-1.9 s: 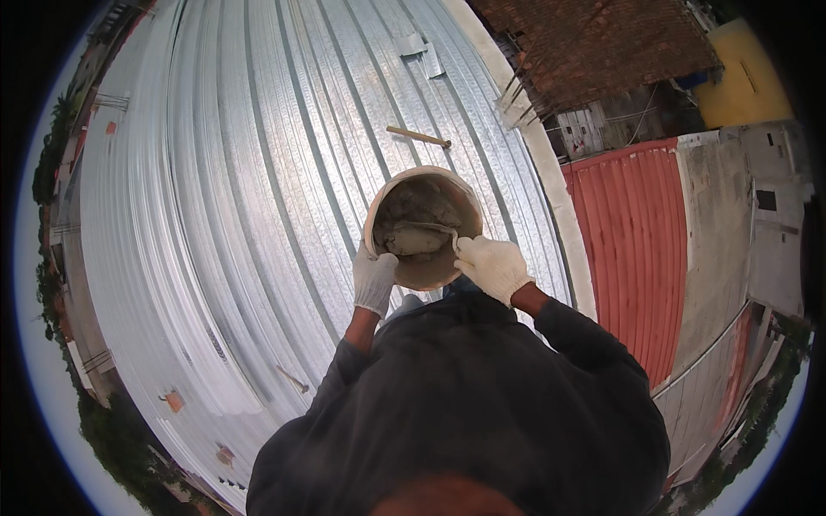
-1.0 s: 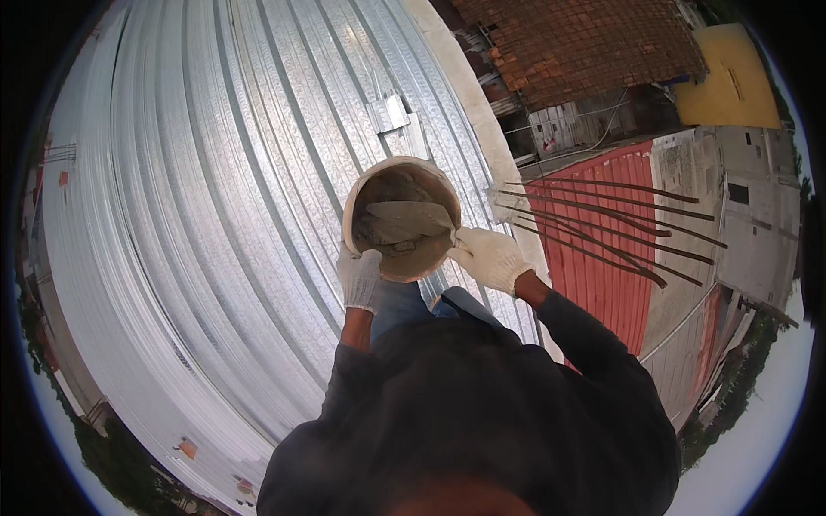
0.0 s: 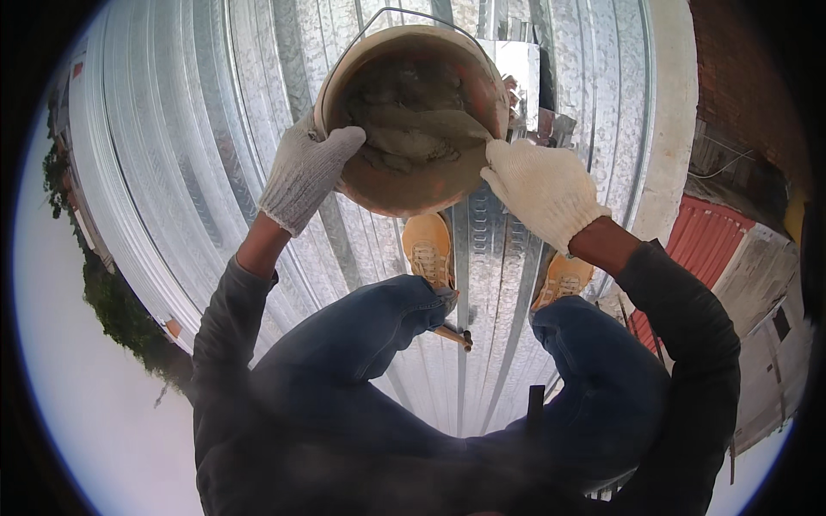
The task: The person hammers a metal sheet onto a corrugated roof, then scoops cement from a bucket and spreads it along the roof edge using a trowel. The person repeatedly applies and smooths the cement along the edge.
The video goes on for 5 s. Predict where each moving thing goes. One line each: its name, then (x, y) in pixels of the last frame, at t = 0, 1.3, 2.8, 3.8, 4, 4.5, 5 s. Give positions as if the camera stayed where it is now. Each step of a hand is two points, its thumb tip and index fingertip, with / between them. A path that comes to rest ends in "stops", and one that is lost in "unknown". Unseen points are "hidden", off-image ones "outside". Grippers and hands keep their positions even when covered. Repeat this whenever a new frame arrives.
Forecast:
orange plastic bucket: (412, 120) (312, 113) (346, 115) (484, 185) (491, 198) (472, 184) (461, 182)
wooden-handled trowel: (458, 129) (678, 186) (680, 135) (502, 177) (499, 205) (608, 229) (677, 237)
left hand: (358, 132)/(353, 119) (269, 133)/(278, 125) (290, 92)/(289, 76) (453, 166)/(437, 128) (464, 174)/(446, 136) (428, 167)/(418, 142) (420, 167)/(410, 145)
right hand: (491, 176)/(507, 164) (654, 213)/(667, 209) (690, 157)/(693, 162) (537, 207)/(548, 196) (526, 234)/(537, 223) (613, 270)/(617, 265) (650, 278)/(658, 271)

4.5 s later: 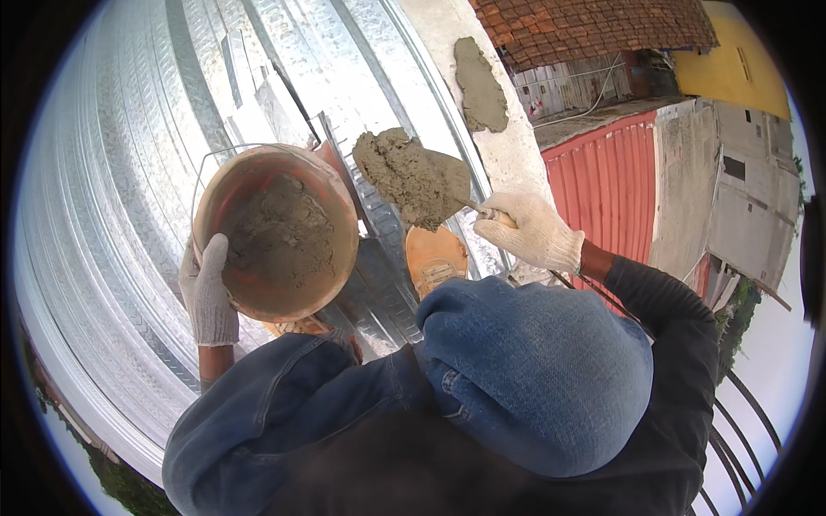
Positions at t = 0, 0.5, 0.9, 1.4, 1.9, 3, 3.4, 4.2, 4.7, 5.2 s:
orange plastic bucket: (275, 233) (269, 237) (267, 239) (265, 243) (266, 241) (269, 238) (273, 235) (301, 227) (303, 235) (308, 103)
wooden-handled trowel: (445, 190) (552, 150) (529, 151) (504, 103) (529, 171) (503, 179) (524, 197) (340, 187) (351, 121) (371, 36)
left hand: (215, 236)/(214, 221) (211, 241)/(210, 227) (209, 243)/(207, 229) (208, 247)/(204, 232) (210, 246)/(207, 230) (213, 243)/(208, 226) (218, 241)/(214, 222) (263, 240)/(251, 195) (265, 249)/(247, 191) (259, 128)/(242, 69)
right hand: (477, 226)/(488, 221) (552, 211)/(558, 199) (557, 161)/(569, 156) (533, 110)/(545, 113) (557, 179)/(565, 178) (498, 199)/(509, 199) (534, 239)/(543, 236) (401, 206)/(396, 193) (375, 272)/(389, 256) (411, 89)/(435, 73)

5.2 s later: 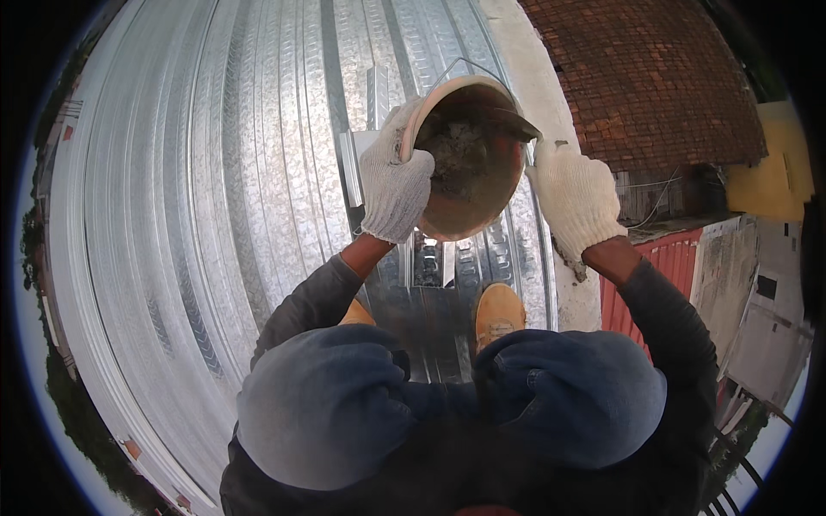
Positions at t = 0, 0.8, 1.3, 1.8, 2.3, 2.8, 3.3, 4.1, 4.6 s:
orange plastic bucket: (462, 159) (467, 169) (479, 187) (474, 181) (459, 186) (453, 187) stops
wooden-handled trowel: (514, 125) (502, 185) (488, 212) (523, 236) (600, 306) (594, 294) (592, 283) (587, 316) (584, 258)
left hand: (421, 161)/(417, 108) (433, 168)/(430, 117) (443, 183)/(430, 141) (442, 161)/(421, 135) (420, 160)/(403, 139) (410, 166)/(395, 141) (401, 168)/(387, 144) (405, 169)/(389, 142) (408, 167)/(393, 141)
right hand: (531, 175)/(550, 169) (519, 215)/(535, 218) (506, 252)/(522, 249) (554, 277)/(543, 271) (601, 345)/(608, 344) (615, 328)/(618, 325) (609, 293)/(618, 294) (606, 323)/(615, 328) (605, 269)/(614, 274)

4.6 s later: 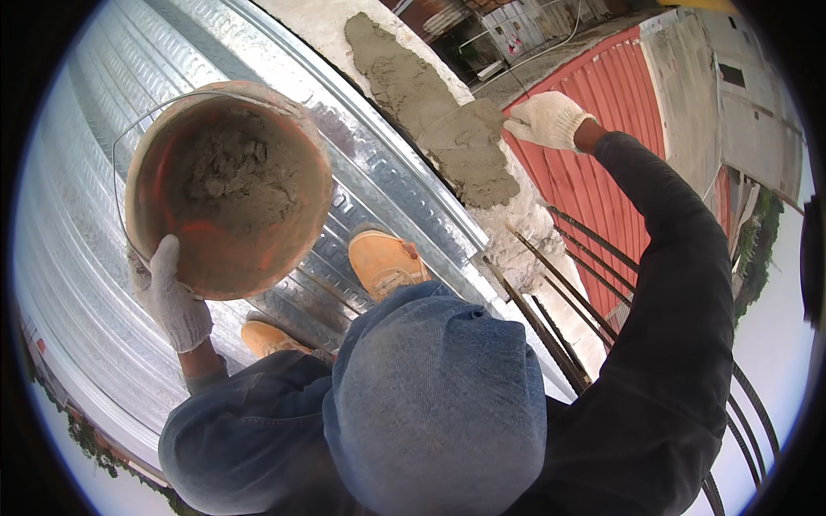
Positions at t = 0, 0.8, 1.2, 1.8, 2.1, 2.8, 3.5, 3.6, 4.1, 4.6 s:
orange plastic bucket: (228, 191) (247, 191) (236, 193) (233, 188) (233, 187) (232, 190) (235, 192) (237, 189) (242, 182) (241, 190)
wooden-handled trowel: (478, 124) (310, 149) (298, 199) (499, 173) (540, 188) (520, 190) (486, 128) (480, 119) (440, 71) (307, 179)
left hand: (165, 237)/(151, 215) (211, 206)/(182, 173) (193, 214)/(174, 182) (161, 233)/(160, 212) (163, 230)/(160, 212) (164, 234)/(158, 216) (166, 231)/(157, 211) (168, 230)/(159, 208) (182, 210)/(172, 187) (196, 207)/(176, 176)
right hand: (511, 125)/(529, 124) (357, 162)/(378, 138) (331, 222)/(358, 206) (540, 205)/(564, 199) (578, 209)/(592, 198) (550, 185)/(561, 172) (520, 133)/(534, 122) (511, 118)/(526, 108) (496, 107)/(500, 97) (371, 190)/(367, 173)

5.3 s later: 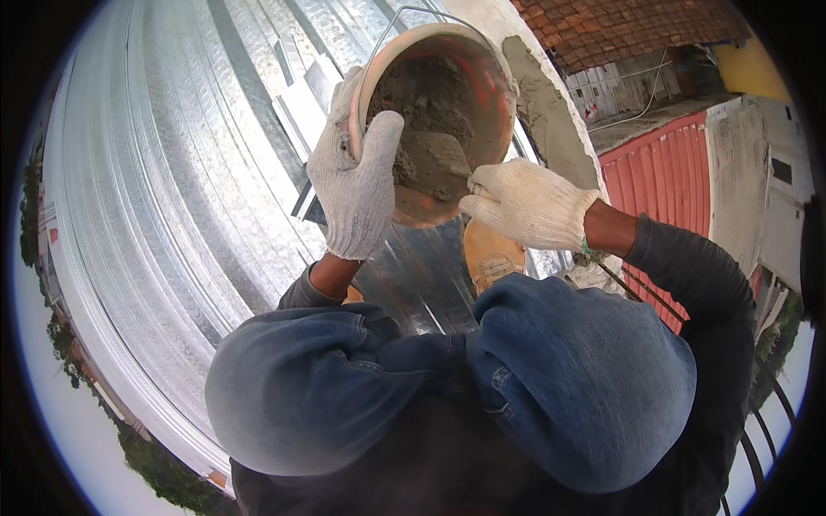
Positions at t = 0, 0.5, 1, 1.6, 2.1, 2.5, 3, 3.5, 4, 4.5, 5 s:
orange plastic bucket: (432, 125) (396, 113) (392, 115) (386, 122) (388, 118) (389, 119) (382, 122) (373, 125) (373, 123) (385, 120) (391, 120)
wooden-handled trowel: (447, 168) (527, 138) (553, 66) (530, 83) (557, 103) (542, 103) (550, 94) (576, 166) (591, 214) (592, 167) (592, 228)
left hand: (391, 114)/(358, 81) (315, 114)/(310, 100) (307, 122)/(306, 106) (301, 123)/(297, 107) (307, 123)/(301, 108) (308, 122)/(301, 107) (300, 128)/(293, 114) (297, 125)/(291, 118) (298, 122)/(291, 111) (308, 123)/(298, 108) (317, 124)/(307, 111)
right hand: (471, 202)/(497, 204) (557, 182)/(565, 204) (551, 109)/(557, 108) (543, 95)/(557, 120) (579, 121)/(591, 141) (568, 115)/(587, 133) (572, 111)/(585, 123) (601, 179)/(606, 190) (617, 230)/(627, 235) (618, 197)/(626, 203) (614, 267)/(617, 263)

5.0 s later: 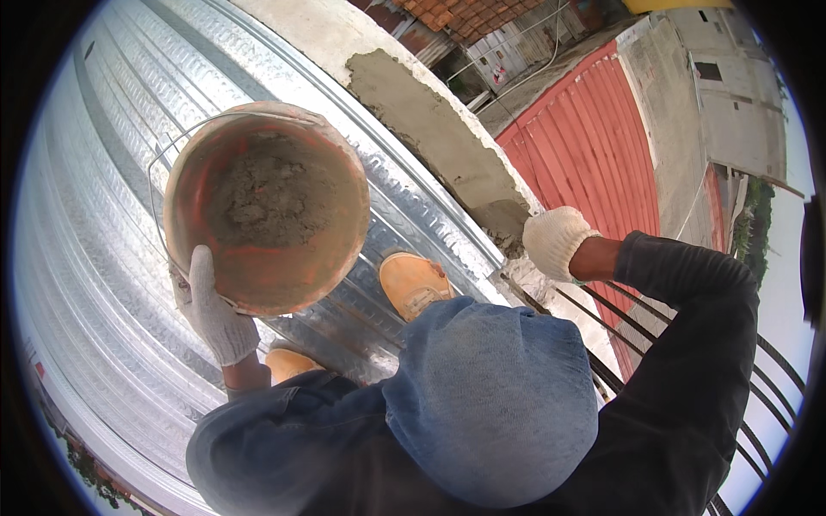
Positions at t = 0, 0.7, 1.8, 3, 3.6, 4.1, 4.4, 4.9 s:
orange plastic bucket: (266, 209) (257, 215) (220, 218) (202, 228) (145, 230) (160, 342) (169, 344) (141, 367)
wooden-handled trowel: (511, 222) (356, 57) (442, 113) (250, 140) (179, 193) (152, 336) stops
small shiny metal sheet offcut: hidden hidden hidden (258, 312) (258, 312) (263, 266) (280, 262) (260, 236)
left hand: (201, 249)/(191, 232) (209, 249)/(199, 229) (170, 283)/(154, 253) (195, 252)/(166, 207) (136, 284)/(110, 260) (172, 385)/(166, 375) (170, 385)/(167, 398) (239, 259)/(226, 230)
right hand: (546, 255)/(548, 248) (374, 82)/(376, 80) (492, 142)/(500, 142) (299, 191)/(290, 176) (205, 241)/(234, 193) (244, 221)/(233, 205) (263, 236)/(253, 233) (229, 198)/(196, 183)

